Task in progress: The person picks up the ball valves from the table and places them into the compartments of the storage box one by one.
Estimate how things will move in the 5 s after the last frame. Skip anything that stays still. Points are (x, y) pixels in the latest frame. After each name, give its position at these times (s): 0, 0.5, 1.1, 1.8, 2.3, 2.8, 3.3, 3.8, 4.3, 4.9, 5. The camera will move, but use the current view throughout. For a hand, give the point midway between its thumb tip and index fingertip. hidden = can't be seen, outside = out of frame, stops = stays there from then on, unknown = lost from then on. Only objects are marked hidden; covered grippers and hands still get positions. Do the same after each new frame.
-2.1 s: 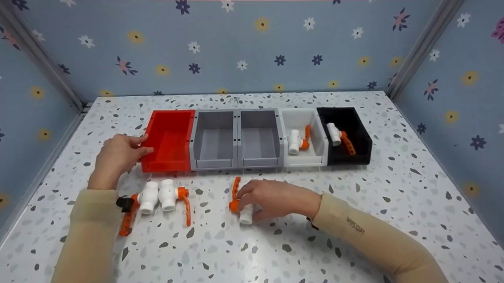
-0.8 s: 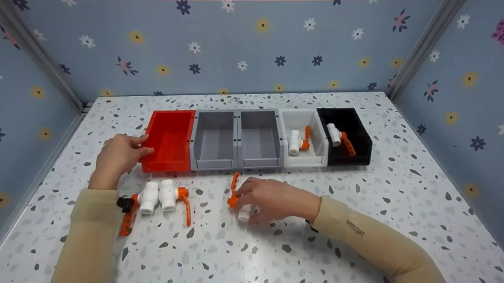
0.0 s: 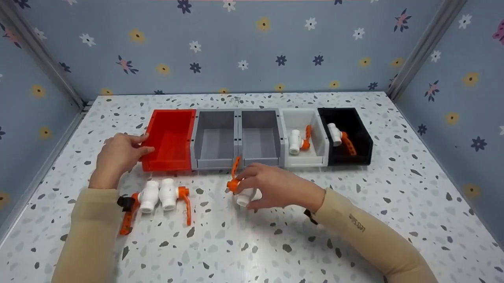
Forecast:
white ball valve with orange handle: (244, 189) (246, 181) (248, 170) (252, 152) (253, 142) (256, 139) (256, 138) (255, 138) (253, 141) stops
right hand: (237, 198) (238, 189) (239, 179) (240, 159) (241, 148) (244, 143) (244, 141) (244, 139) (245, 140) (248, 143) (248, 144)

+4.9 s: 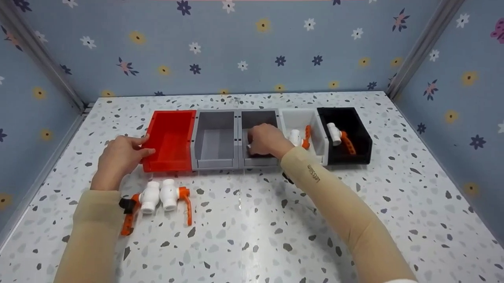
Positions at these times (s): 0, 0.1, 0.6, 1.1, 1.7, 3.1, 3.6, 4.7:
right hand: (248, 143) (248, 144) (249, 142) (242, 132) (251, 137) (328, 140) (354, 136) (360, 132)

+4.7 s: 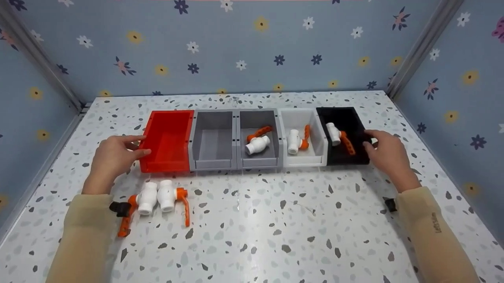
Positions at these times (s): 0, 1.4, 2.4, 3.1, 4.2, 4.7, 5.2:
white ball valve with orange handle: (170, 196) (170, 196) (170, 196) (170, 196) (172, 195) (174, 191) (174, 184)
left hand: (143, 141) (143, 159) (166, 178) (173, 192) (173, 195) (175, 190) (177, 184)

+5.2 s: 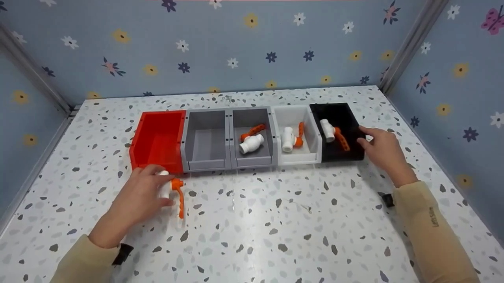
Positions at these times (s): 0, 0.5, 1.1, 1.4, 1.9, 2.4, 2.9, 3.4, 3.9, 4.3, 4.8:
white ball valve with orange handle: (168, 186) (170, 181) (176, 170) (181, 162) (189, 152) (197, 144) (204, 140) (206, 138) (209, 138) (210, 141) (210, 143)
left hand: (170, 187) (172, 181) (178, 170) (183, 162) (191, 153) (198, 143) (204, 138) stops

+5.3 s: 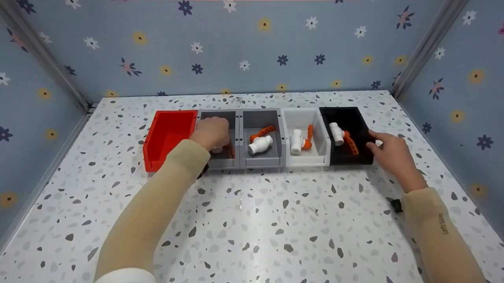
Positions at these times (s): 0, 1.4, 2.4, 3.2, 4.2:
left hand: (217, 136) (190, 144) (163, 180) (161, 197) (157, 199)

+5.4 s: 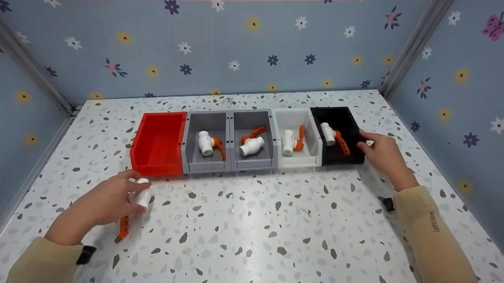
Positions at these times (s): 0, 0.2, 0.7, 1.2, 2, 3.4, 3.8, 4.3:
white ball valve with orange handle: (139, 197) (139, 194) (141, 185) (144, 175) (146, 159) (158, 136) (160, 134) (164, 135)
left hand: (144, 195) (144, 193) (147, 185) (148, 176) (151, 158) (161, 133) (164, 129) (166, 134)

